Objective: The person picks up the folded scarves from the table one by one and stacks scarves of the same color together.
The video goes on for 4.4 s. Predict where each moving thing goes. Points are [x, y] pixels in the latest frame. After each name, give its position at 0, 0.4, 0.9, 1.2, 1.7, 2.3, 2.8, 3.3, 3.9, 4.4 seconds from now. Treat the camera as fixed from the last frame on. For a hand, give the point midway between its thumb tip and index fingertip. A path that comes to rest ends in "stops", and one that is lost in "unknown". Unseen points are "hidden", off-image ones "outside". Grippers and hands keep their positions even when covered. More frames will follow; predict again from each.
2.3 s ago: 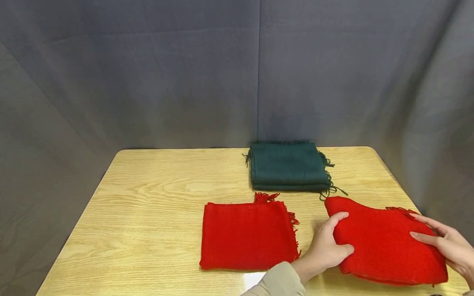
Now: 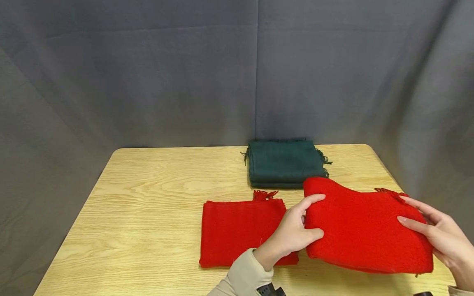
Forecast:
folded red scarf: [368, 229] [361, 227] [353, 225] [348, 224] [337, 221] [323, 219] [311, 220] [296, 221] [282, 219] [270, 218]
left hand: [321, 210] [312, 209] [303, 206] [298, 205] [288, 201] [275, 198] [266, 200] [252, 203] [239, 204] [229, 203]
right hand: [391, 204] [386, 201] [380, 198] [377, 197] [368, 194] [355, 194] [343, 195] [330, 195] [315, 192] [304, 190]

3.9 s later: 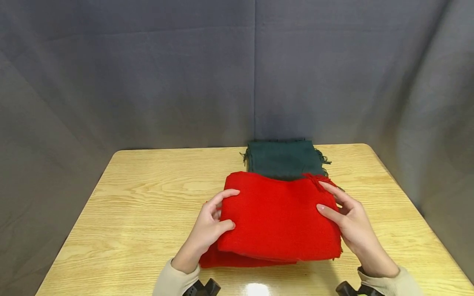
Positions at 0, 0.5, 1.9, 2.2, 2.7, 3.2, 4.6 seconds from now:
folded red scarf: [280, 219] [268, 218] [250, 228] [249, 231] stops
folded red scarf: [236, 261] [236, 261] [236, 261] [236, 261] [236, 261] [236, 261] [249, 260]
left hand: [238, 204] [228, 203] [216, 216] [214, 219] [214, 223] [206, 224] [209, 214]
right hand: [313, 191] [302, 189] [279, 202] [278, 203] [278, 208] [291, 207] [288, 209]

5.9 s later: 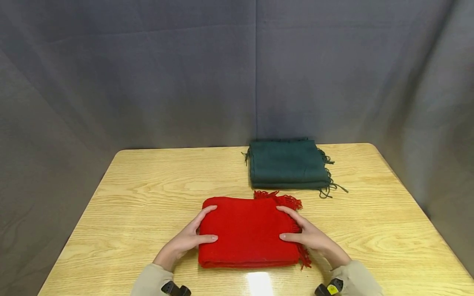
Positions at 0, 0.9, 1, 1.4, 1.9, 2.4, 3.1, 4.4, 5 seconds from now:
folded red scarf: [249, 231] [249, 230] [249, 230] [247, 229] [245, 228] [242, 225] [235, 223] [219, 211] [215, 202]
folded red scarf: [248, 265] [249, 265] [249, 265] [247, 266] [246, 265] [242, 263] [235, 260] [219, 248] [214, 237]
left hand: [220, 217] [223, 219] [223, 219] [222, 218] [219, 216] [215, 213] [208, 210] [192, 201] [189, 191]
right hand: [277, 216] [273, 219] [273, 219] [273, 218] [271, 217] [270, 215] [264, 212] [250, 199] [246, 189]

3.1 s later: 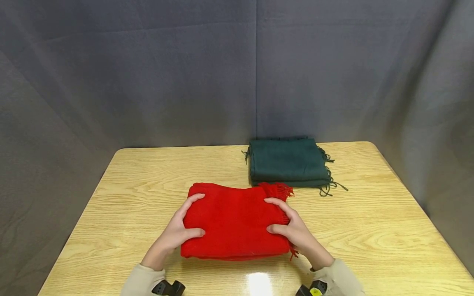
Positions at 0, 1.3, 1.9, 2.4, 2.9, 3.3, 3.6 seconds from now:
folded red scarf: [236, 221] [220, 210] [216, 200] [210, 188] [208, 177] [207, 169] [207, 161]
folded red scarf: [236, 258] [220, 247] [215, 236] [210, 223] [207, 210] [206, 201] [207, 191]
left hand: [209, 209] [193, 199] [189, 189] [184, 178] [183, 168] [183, 160] [183, 152]
right hand: [264, 210] [251, 197] [246, 187] [240, 176] [237, 166] [235, 158] [235, 151]

